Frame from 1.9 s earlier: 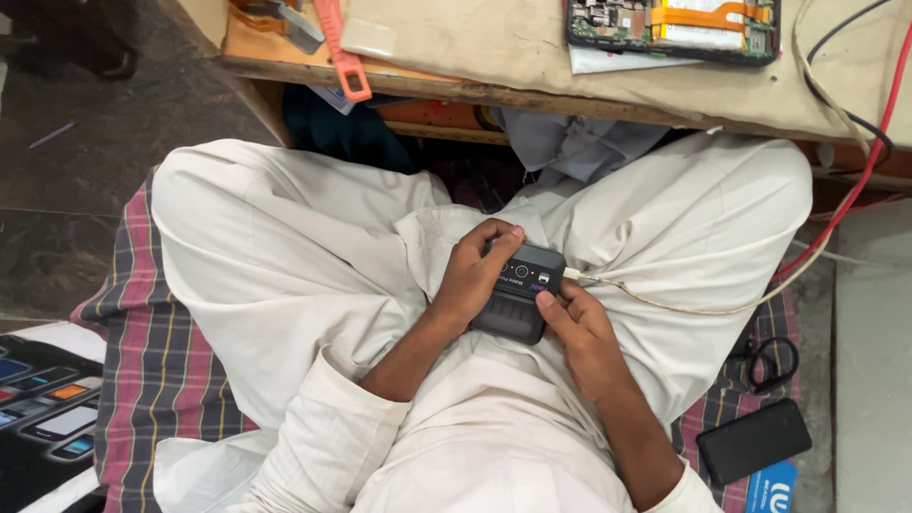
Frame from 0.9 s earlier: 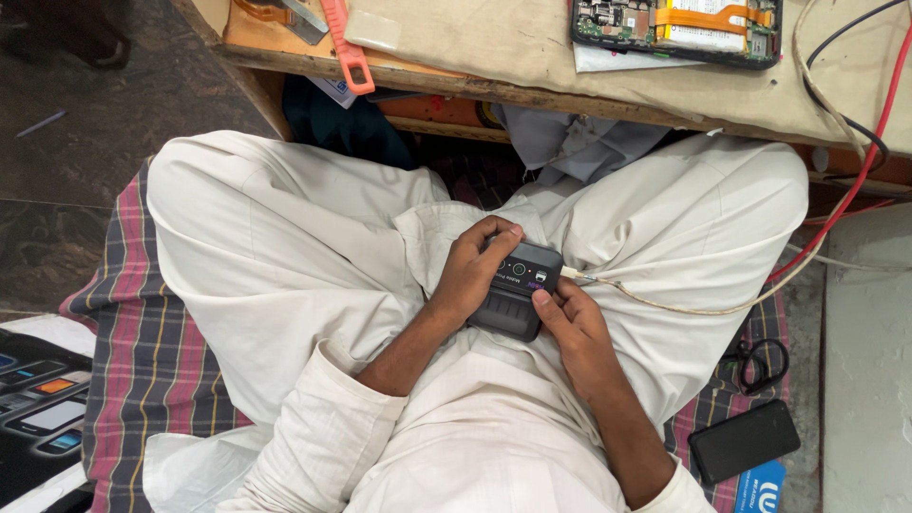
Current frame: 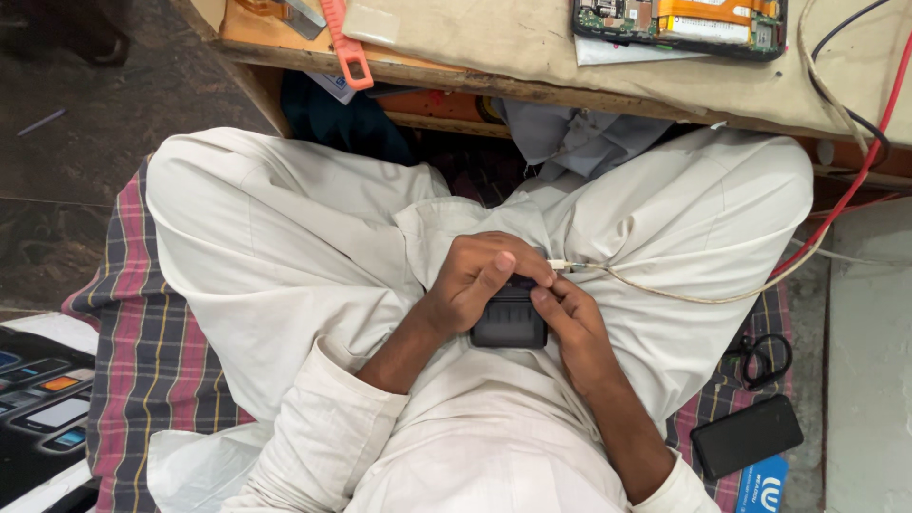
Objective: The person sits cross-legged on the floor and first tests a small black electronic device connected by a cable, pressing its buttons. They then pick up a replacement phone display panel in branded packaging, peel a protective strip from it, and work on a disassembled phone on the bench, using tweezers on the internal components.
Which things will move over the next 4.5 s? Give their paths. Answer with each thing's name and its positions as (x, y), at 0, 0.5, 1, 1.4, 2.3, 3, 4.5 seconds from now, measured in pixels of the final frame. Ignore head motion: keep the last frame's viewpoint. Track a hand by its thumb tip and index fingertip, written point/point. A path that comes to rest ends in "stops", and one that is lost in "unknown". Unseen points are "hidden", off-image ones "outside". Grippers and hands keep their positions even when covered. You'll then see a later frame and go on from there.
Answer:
small black mobile printer: (510, 308) (507, 313) (507, 312) (515, 316) (518, 325) (523, 325) (536, 320)
white charging cable: (752, 292) (752, 292) (752, 292) (752, 292) (752, 292) (752, 292) (783, 307)
left hand: (510, 255)/(544, 282) (501, 253)/(536, 285) (502, 253)/(537, 283) (517, 265)/(554, 290) (517, 275)/(554, 300) (520, 262)/(556, 302) (540, 252)/(565, 299)
right hand: (538, 292)/(517, 278) (535, 295)/(516, 284) (534, 293)/(514, 279) (551, 288)/(524, 281) (553, 297)/(523, 291) (545, 316)/(537, 302) (588, 307)/(594, 289)

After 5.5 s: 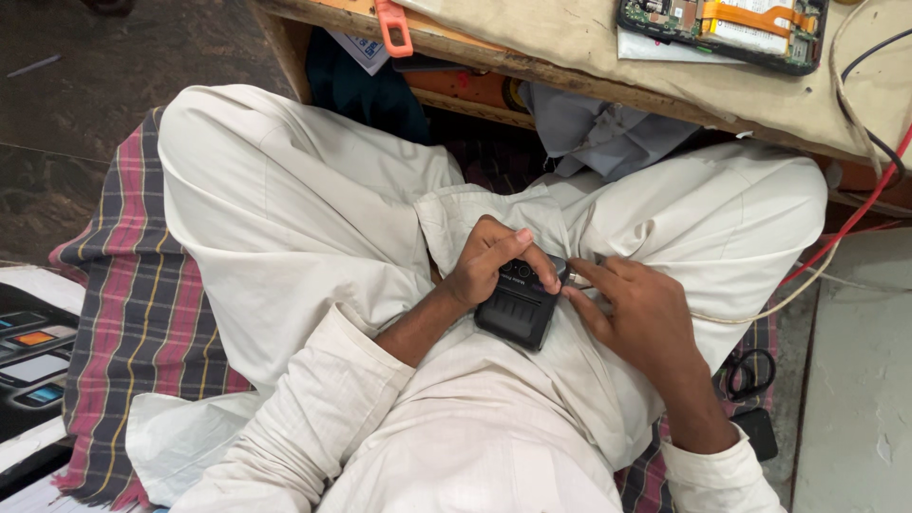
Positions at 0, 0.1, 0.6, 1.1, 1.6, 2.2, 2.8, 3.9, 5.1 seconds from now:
small black mobile printer: (520, 301) (519, 301) (524, 299) (527, 298) (531, 294) (531, 290) (531, 290) (524, 282) (541, 257)
white charging cable: (762, 313) (764, 313) (767, 308) (772, 306) (779, 304) (778, 298) (777, 295) (811, 256) (811, 256)
left hand: (524, 231)/(546, 280) (523, 232)/(544, 278) (526, 229)/(546, 278) (528, 226)/(549, 275) (532, 219)/(553, 270) (536, 219)/(557, 265) (537, 219)/(556, 266) (524, 201)/(548, 250) (535, 227)/(546, 199)
right hand: (570, 294)/(575, 262) (579, 291)/(583, 260) (581, 293)/(585, 279) (584, 289)/(582, 272) (584, 280)/(582, 266) (584, 277)/(582, 265) (583, 278)/(586, 257) (533, 298)/(557, 282) (568, 266)/(561, 242)

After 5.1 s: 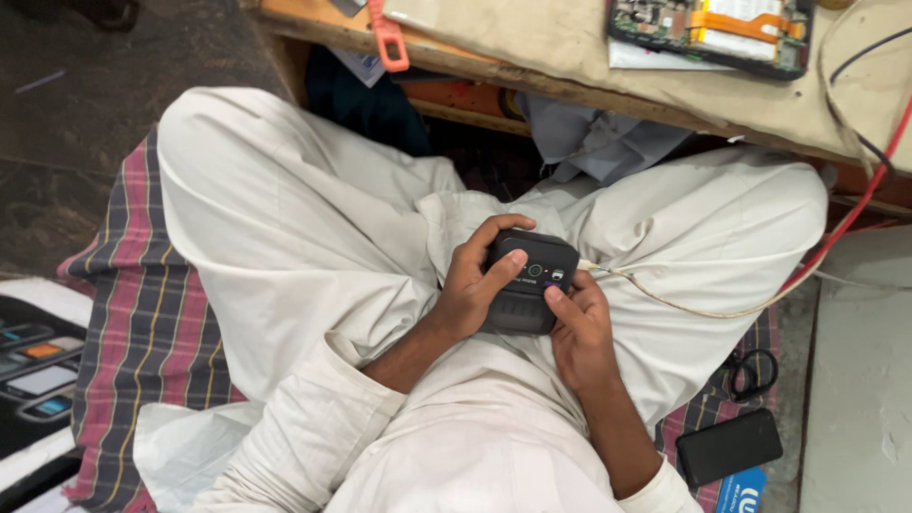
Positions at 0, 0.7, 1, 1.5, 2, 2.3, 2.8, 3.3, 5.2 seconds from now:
left hand: (519, 256)/(530, 227) (529, 257)/(532, 213) (533, 256)/(537, 210) (538, 255)/(540, 210) (540, 255)/(540, 213) (537, 255)/(540, 213) (532, 253)/(537, 214) (530, 249)/(537, 213) unknown
right hand: (554, 290)/(549, 265) (548, 270)/(551, 249) stops

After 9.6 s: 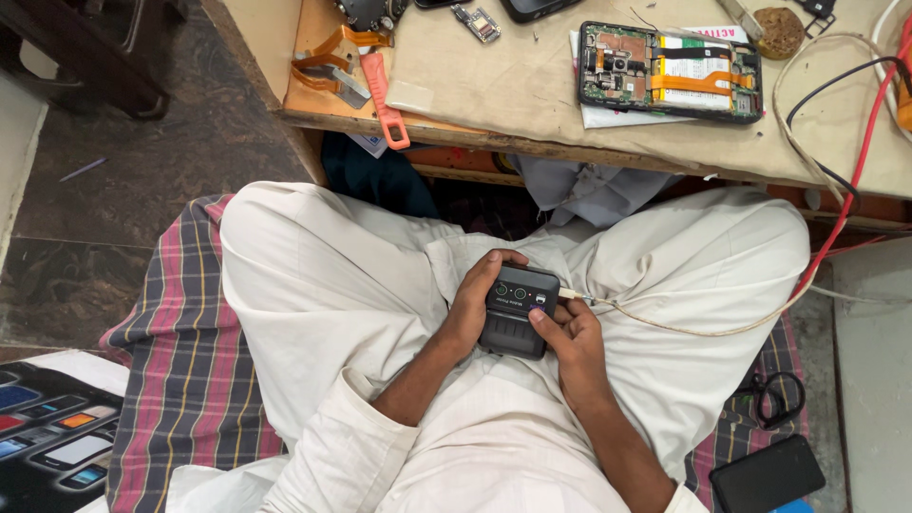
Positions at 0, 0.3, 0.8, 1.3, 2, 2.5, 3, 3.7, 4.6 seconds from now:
small black mobile printer: (519, 311) (519, 311) (519, 312) (518, 314) (518, 314) (518, 315) (526, 319) (550, 342) (572, 318)
white charging cable: (751, 326) (751, 326) (751, 326) (751, 326) (751, 326) (751, 326) (751, 326) (751, 326) (753, 361)
left hand: (491, 252)/(524, 265) (492, 252)/(525, 265) (492, 253)/(523, 266) (490, 254)/(523, 267) (493, 256)/(524, 269) (494, 258)/(523, 269) (513, 274)/(510, 248) (573, 354)/(543, 279) (586, 356)/(559, 266)
right hand: (535, 314)/(537, 296) (536, 313)/(538, 299) (535, 315)/(538, 297) (535, 316)/(538, 299) (534, 316)/(537, 301) (534, 318)/(537, 301) (543, 321)/(549, 302) (571, 365)/(588, 314) (603, 353)/(617, 332)

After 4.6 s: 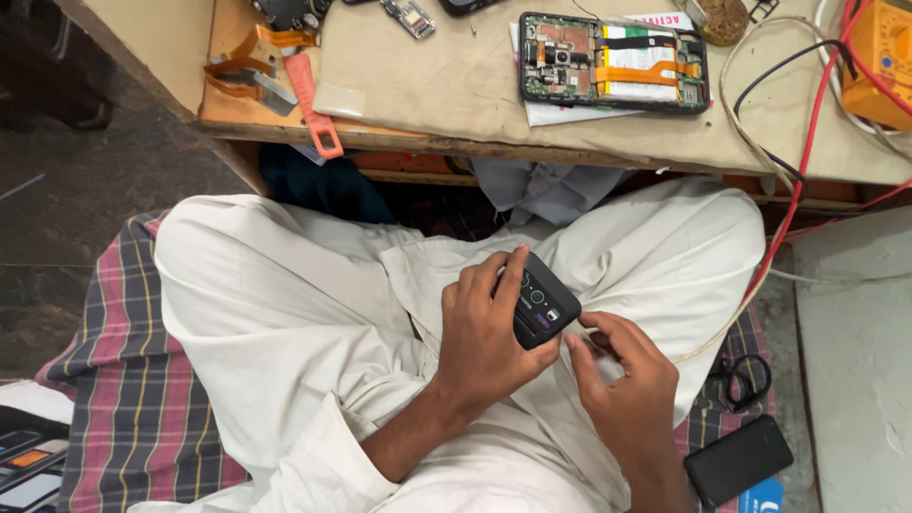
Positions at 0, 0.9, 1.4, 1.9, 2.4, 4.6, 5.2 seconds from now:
small black mobile printer: (537, 302) (521, 303) (568, 375) (809, 359) (798, 346) hidden hidden
white charging cable: (720, 333) (751, 342) stops
left hand: (555, 340)/(520, 248) (540, 332)/(497, 250) (555, 421)/(576, 328) (509, 344)/(505, 282) (496, 328)/(501, 295) unknown
right hand: (571, 336)/(585, 313) (577, 404)/(607, 351) (539, 383)/(565, 316) (842, 372)/(852, 363) (799, 347)/(823, 332) unknown

